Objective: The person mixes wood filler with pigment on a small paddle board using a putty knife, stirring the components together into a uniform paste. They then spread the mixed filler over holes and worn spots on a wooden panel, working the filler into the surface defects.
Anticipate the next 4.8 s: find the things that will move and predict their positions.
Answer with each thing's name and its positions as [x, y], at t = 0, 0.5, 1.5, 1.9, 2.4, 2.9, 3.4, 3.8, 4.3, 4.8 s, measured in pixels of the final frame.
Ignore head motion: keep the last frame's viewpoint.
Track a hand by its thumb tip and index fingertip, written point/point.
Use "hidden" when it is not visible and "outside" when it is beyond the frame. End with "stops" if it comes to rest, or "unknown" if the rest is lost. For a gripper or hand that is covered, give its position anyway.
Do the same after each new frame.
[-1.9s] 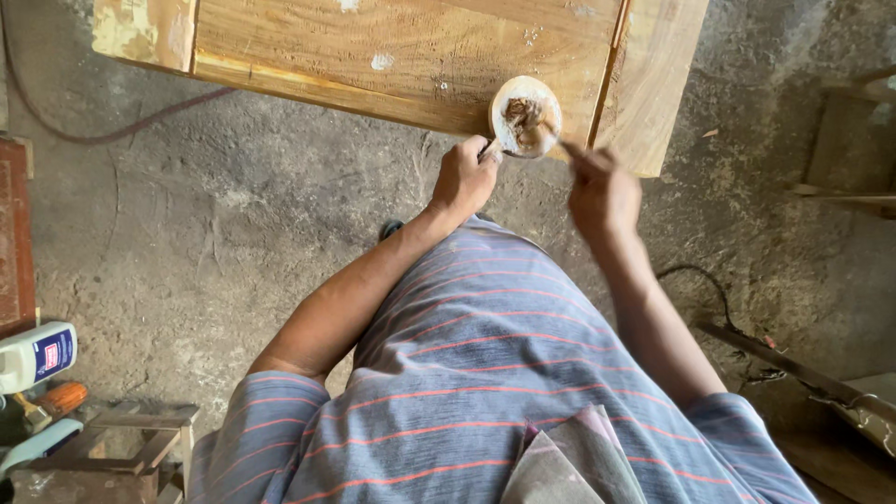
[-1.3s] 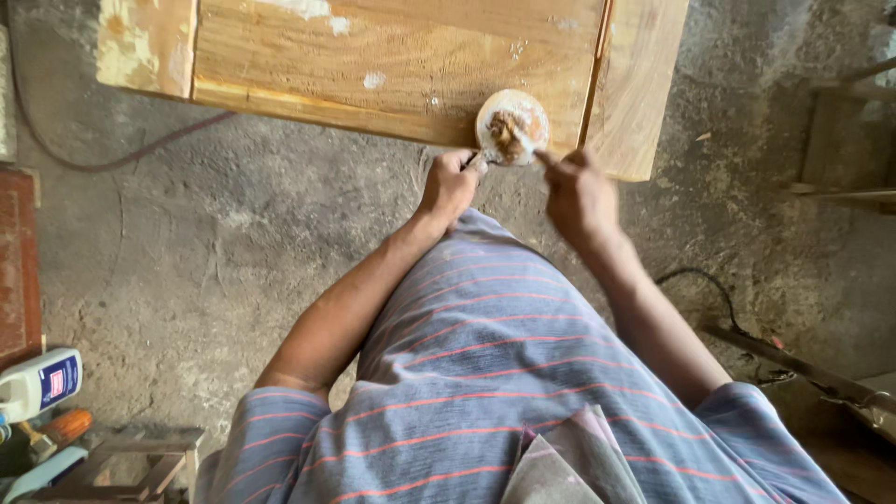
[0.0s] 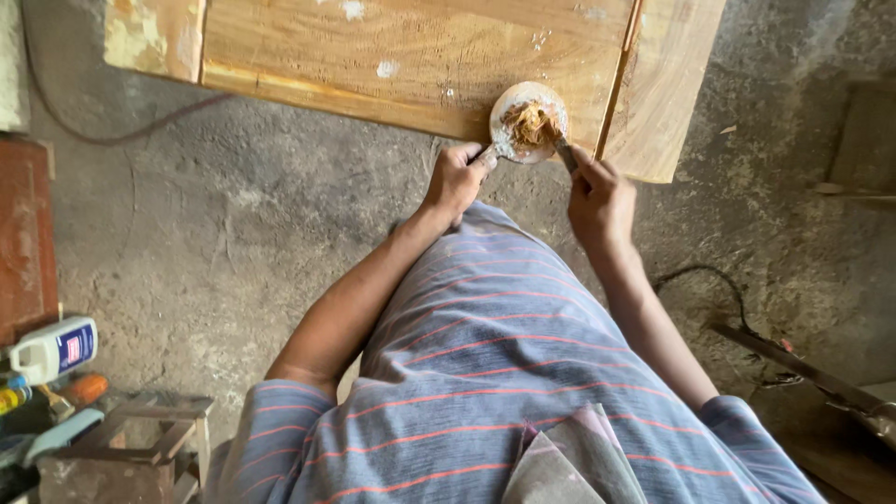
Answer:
dark-handled putty knife: [564, 151] [548, 168] [547, 151] [545, 147] [557, 121] [560, 153] [561, 136] [551, 139] [548, 144] [532, 184]
right hand: [581, 173]/[576, 149] [562, 181]/[556, 159] [578, 154]/[557, 144] [581, 143]/[553, 144] [574, 127]/[556, 130] [555, 176]/[542, 163] [581, 150]/[569, 139] [579, 146]/[565, 133] [572, 134]/[555, 140] [550, 191]/[547, 173]

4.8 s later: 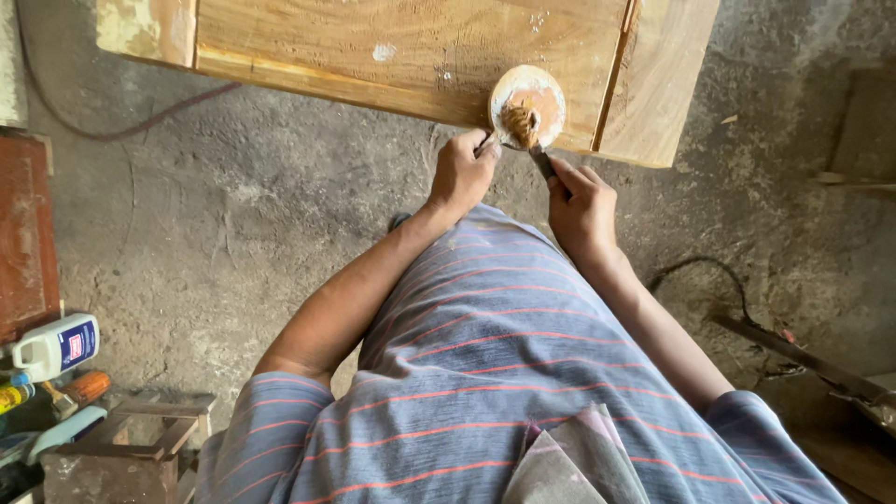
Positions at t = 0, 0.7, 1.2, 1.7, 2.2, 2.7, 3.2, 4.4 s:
dark-handled putty knife: [543, 164] [567, 116] [562, 132] [547, 160] [585, 129] [585, 154] [540, 167] [548, 145]
right hand: [562, 171]/[559, 152] [597, 131]/[577, 123] [595, 138]/[573, 133] [568, 165]/[556, 147] [583, 160]/[566, 144] [592, 162]/[577, 152] [552, 183]/[548, 159] [581, 159]/[565, 149]

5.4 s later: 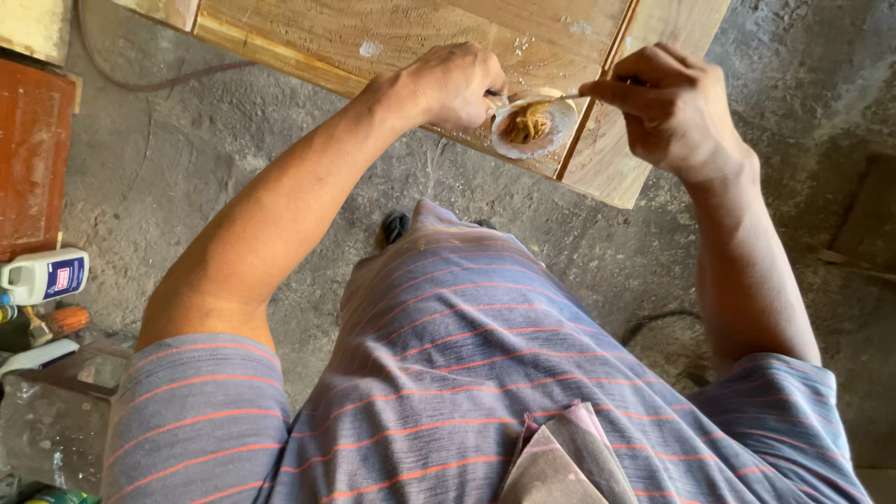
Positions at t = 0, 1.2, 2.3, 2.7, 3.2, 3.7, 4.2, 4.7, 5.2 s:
small round mixing paddle: [532, 125] [503, 132] [519, 135] [469, 131] [261, 58] [277, 9] [242, 6] outside outside
dark-handled putty knife: [578, 94] [521, 174] [556, 156] [584, 193] [534, 172] [465, 192] [523, 193] [530, 221] [428, 183]
left hand: [481, 106]/[492, 106] [467, 165]/[465, 172] [481, 162]/[482, 177] [430, 158]/[426, 172] [247, 121]/[248, 121] [227, 53]/[232, 57] [199, 45]/[202, 49] [199, 31]/[212, 43] outside
right hand: [619, 86]/[588, 97] [541, 186]/[527, 170] [572, 182]/[560, 151] [582, 212]/[594, 179] [517, 199]/[535, 177] [446, 218]/[460, 198] [513, 198]/[506, 207] [518, 247]/[535, 231] [428, 205]/[437, 184]

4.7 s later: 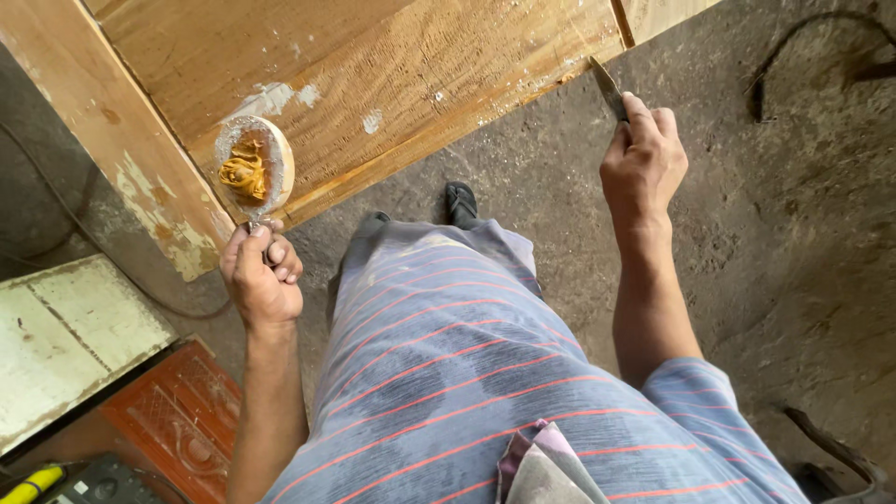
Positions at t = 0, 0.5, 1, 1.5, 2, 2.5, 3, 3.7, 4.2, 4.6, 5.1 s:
small round mixing paddle: [255, 168] [195, 164] [199, 191] [179, 203] [183, 202] [159, 193] [197, 188] [242, 170] [300, 157] [309, 158] [251, 163]
dark-handled putty knife: [613, 98] [501, 160] [415, 164] [433, 153] [459, 132] [484, 144] [425, 172] [408, 182] [363, 181] [346, 196] [457, 139]
left hand: [257, 230]/[271, 229] [208, 226]/[218, 230] [211, 245]/[221, 249] [193, 257]/[202, 262] [196, 255]/[207, 258] [176, 248]/[182, 255] [198, 241]/[208, 243] [236, 224]/[240, 230] [285, 203]/[295, 218] [289, 203]/[301, 221] [237, 214]/[252, 224]
right hand: [623, 130]/[627, 101] [519, 175]/[511, 153] [440, 169]/[419, 161] [460, 160]/[434, 156] [471, 139]/[448, 137] [503, 157]/[480, 145] [433, 202]/[424, 178] [431, 192]/[423, 174] [388, 196]/[362, 185] [372, 206]/[345, 198] [477, 145]/[460, 140]

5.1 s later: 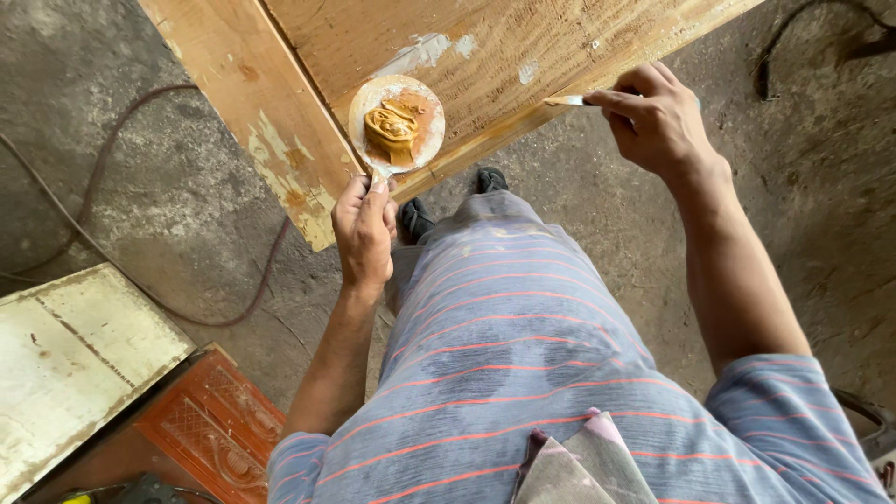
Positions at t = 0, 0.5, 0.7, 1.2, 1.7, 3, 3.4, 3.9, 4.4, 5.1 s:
small round mixing paddle: [396, 127] [375, 138] [365, 137] [365, 141] [371, 135] [353, 145] [358, 135] [366, 125] [376, 121] [385, 127]
dark-handled putty knife: [585, 101] [572, 126] [600, 97] [576, 116] [604, 99] [660, 74] [587, 109] [581, 113] [567, 122] [693, 48]
left hand: [379, 183]/[392, 193] [361, 193]/[375, 200] [352, 193]/[366, 200] [349, 197]/[360, 209] [353, 191]/[367, 197] [338, 198]/[348, 209] [340, 190]/[355, 200] [345, 183]/[360, 190] [352, 179]/[367, 187] [359, 183]/[372, 190]
right hand: [606, 106]/[590, 101] [599, 122]/[581, 118] [624, 104]/[607, 104] [582, 141]/[578, 124] [607, 119]/[601, 103] [675, 94]/[669, 77] [594, 136]/[587, 115] [600, 136]/[589, 124] [610, 125]/[595, 110] [708, 68]/[702, 54]

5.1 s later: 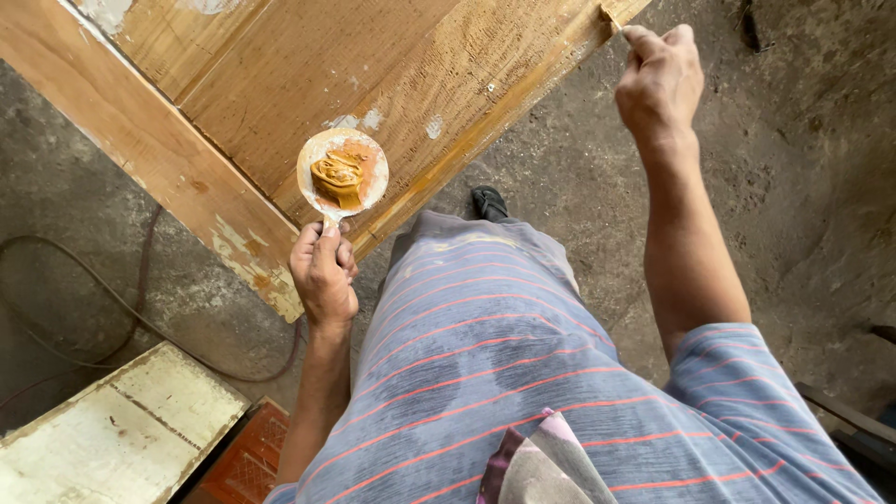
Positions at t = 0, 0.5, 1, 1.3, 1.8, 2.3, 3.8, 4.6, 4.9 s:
small round mixing paddle: [342, 174] [338, 167] [326, 179] [298, 204] [292, 247] [270, 241] [276, 214] [260, 214] [263, 216]
dark-handled putty knife: [622, 31] [594, 66] [609, 50] [520, 134] [554, 140] [529, 101] [420, 254] [457, 243] [452, 237]
left hand: [329, 227]/[343, 231] [323, 222]/[338, 226] [316, 233]/[331, 237] [299, 261]/[316, 263] [301, 299]/[316, 298] [282, 298]/[299, 295] [255, 265]/[270, 271] [243, 265]/[259, 272] [247, 267]/[263, 273]
right hand: [640, 46]/[633, 34] [608, 79]/[593, 67] [607, 74]/[592, 66] [541, 151]/[525, 133] [573, 144]/[552, 142] [566, 108]/[539, 107] [416, 277]/[420, 255] [468, 259]/[458, 242] [464, 253]/[450, 238]

